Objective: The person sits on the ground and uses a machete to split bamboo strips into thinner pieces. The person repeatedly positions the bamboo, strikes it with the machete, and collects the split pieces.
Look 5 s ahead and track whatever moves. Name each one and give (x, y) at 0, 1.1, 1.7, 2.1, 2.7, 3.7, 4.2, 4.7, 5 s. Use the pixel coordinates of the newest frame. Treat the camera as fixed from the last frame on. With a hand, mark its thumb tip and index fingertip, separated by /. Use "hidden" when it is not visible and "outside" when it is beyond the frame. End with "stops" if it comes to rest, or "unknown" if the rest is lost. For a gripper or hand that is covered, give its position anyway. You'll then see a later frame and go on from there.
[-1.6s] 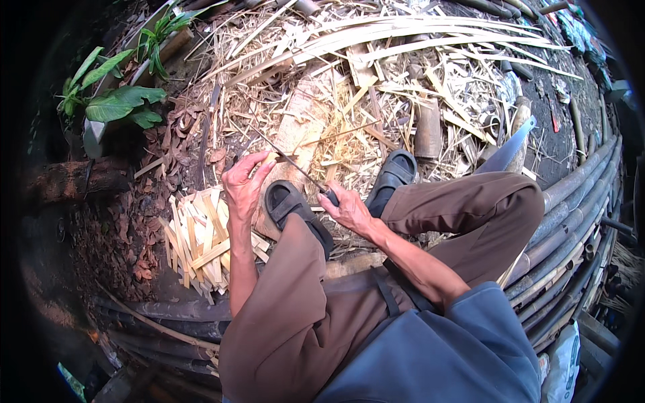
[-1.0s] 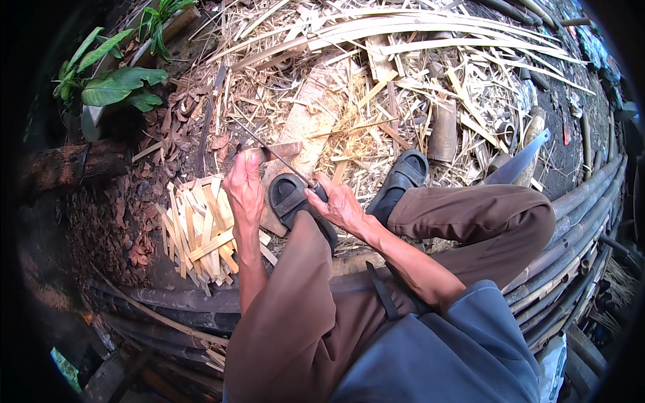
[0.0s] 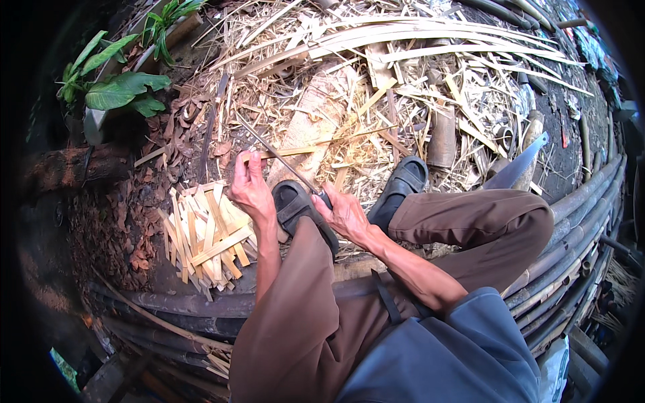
machete with black handle: (285, 162) (310, 138) (293, 141) (331, 56) (316, 122) (312, 173) (317, 170) (314, 158) (268, 166)
short thick bamboo piece: (282, 152) (266, 158) (272, 190) (238, 201) (261, 162) (268, 170) (274, 163) (257, 163) (267, 191)
left hand: (252, 155)/(253, 155) (277, 159)/(276, 154) (264, 186)/(279, 180) (231, 217)/(241, 188) (250, 160)/(247, 152) (249, 176)/(263, 187) (249, 171)/(261, 176) (264, 158)/(256, 151) (267, 182)/(275, 178)
right hand: (314, 199)/(326, 197) (343, 172)/(345, 159) (342, 156)/(345, 144) (347, 101)/(353, 98) (337, 167)/(347, 159) (328, 193)/(335, 195) (323, 192)/(332, 193) (334, 187)/(342, 182) (319, 160)/(326, 151)

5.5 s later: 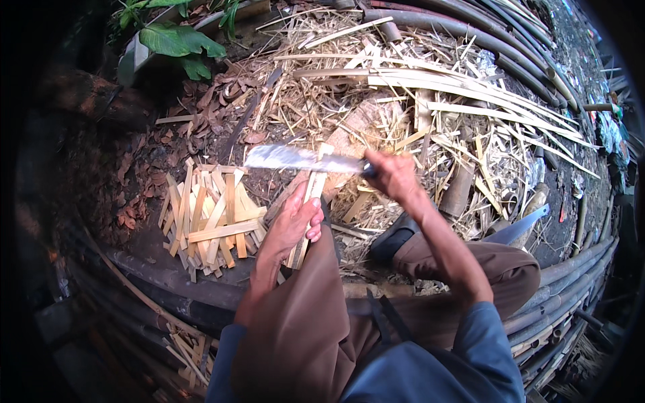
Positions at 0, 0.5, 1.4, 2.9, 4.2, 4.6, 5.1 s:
machete with black handle: (315, 161) (435, 102) (350, 152) (347, 141) (336, 193) (348, 190) (350, 150)
short thick bamboo piece: (309, 206) (252, 169) (340, 172) (348, 171) (302, 182) (306, 171) (329, 167)
left hand: (320, 198)/(322, 187) (262, 177)/(265, 167) (347, 177)/(343, 166) (351, 178)/(347, 155) (276, 173)/(286, 181) (272, 163)/(282, 166) (338, 171)/(334, 159)
right hand: (361, 173)/(370, 166) (430, 149)/(432, 152) (366, 183)/(356, 203) (364, 197)/(359, 174) (344, 220)/(348, 234) (353, 215)/(354, 224) (365, 188)/(358, 173)

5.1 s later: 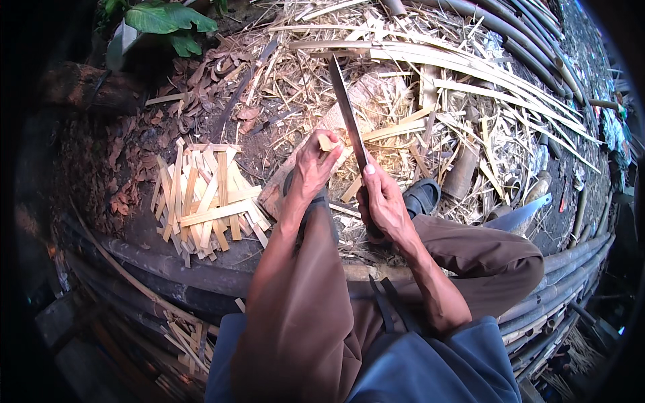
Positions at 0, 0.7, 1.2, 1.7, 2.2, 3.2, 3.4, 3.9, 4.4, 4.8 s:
machete with black handle: (352, 126) (350, 132) (344, 125) (339, 117) (343, 118) (329, 112) (333, 124) (326, 128) (326, 164) (355, 156)
short thick bamboo piece: (328, 144) (343, 146) (341, 145) (341, 141) (345, 141) (353, 109) (347, 120) (350, 124) (287, 137) (287, 137)
thin flat bamboo slat: hidden hidden hidden hidden hidden hidden hidden hidden (306, 97) (301, 126)
left hand: (338, 148)/(333, 135) (348, 155)/(347, 138) (347, 154)/(347, 134) (345, 152)/(344, 134) (333, 177)/(311, 144) (359, 115)/(347, 101) (356, 112)/(346, 102) (360, 112)/(349, 104) (291, 86)/(285, 90) (269, 126)/(269, 129)
right hand: (367, 168)/(359, 151) (366, 167)/(350, 178) (360, 169)/(351, 151) (358, 177)/(355, 153) (362, 177)/(362, 150) (356, 155)/(357, 149) (351, 161)/(350, 154) (347, 164)/(349, 160) (355, 197)/(359, 186) (366, 203)/(370, 176)

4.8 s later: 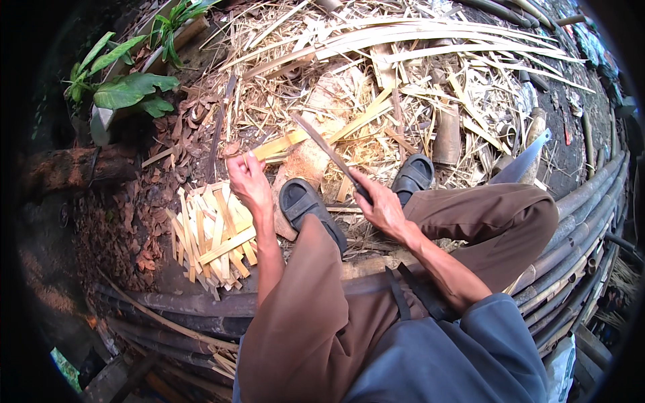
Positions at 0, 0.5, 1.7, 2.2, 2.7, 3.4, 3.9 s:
machete with black handle: (334, 157) (319, 160) (327, 155) (324, 159) (327, 154) (348, 152) (285, 178)
short thick bamboo piece: (258, 161) (258, 161) (258, 161) (258, 161) (258, 161) (241, 161) (282, 155)
thin flat bamboo slat: (276, 146) (278, 152) (281, 149) (278, 152) (221, 226) (237, 225) (237, 225)
left hand: (247, 155)/(249, 158) (256, 154)/(265, 154) (258, 152)/(267, 152) (255, 153)/(263, 152) (204, 252)/(197, 252) (261, 154)/(239, 151) (251, 171)/(264, 168)
right hand: (357, 197)/(353, 171) (324, 183)/(335, 188) (337, 174)/(346, 179) (341, 175)/(348, 178) (346, 173)/(355, 182) (368, 182)/(374, 191) (317, 207)/(328, 207)

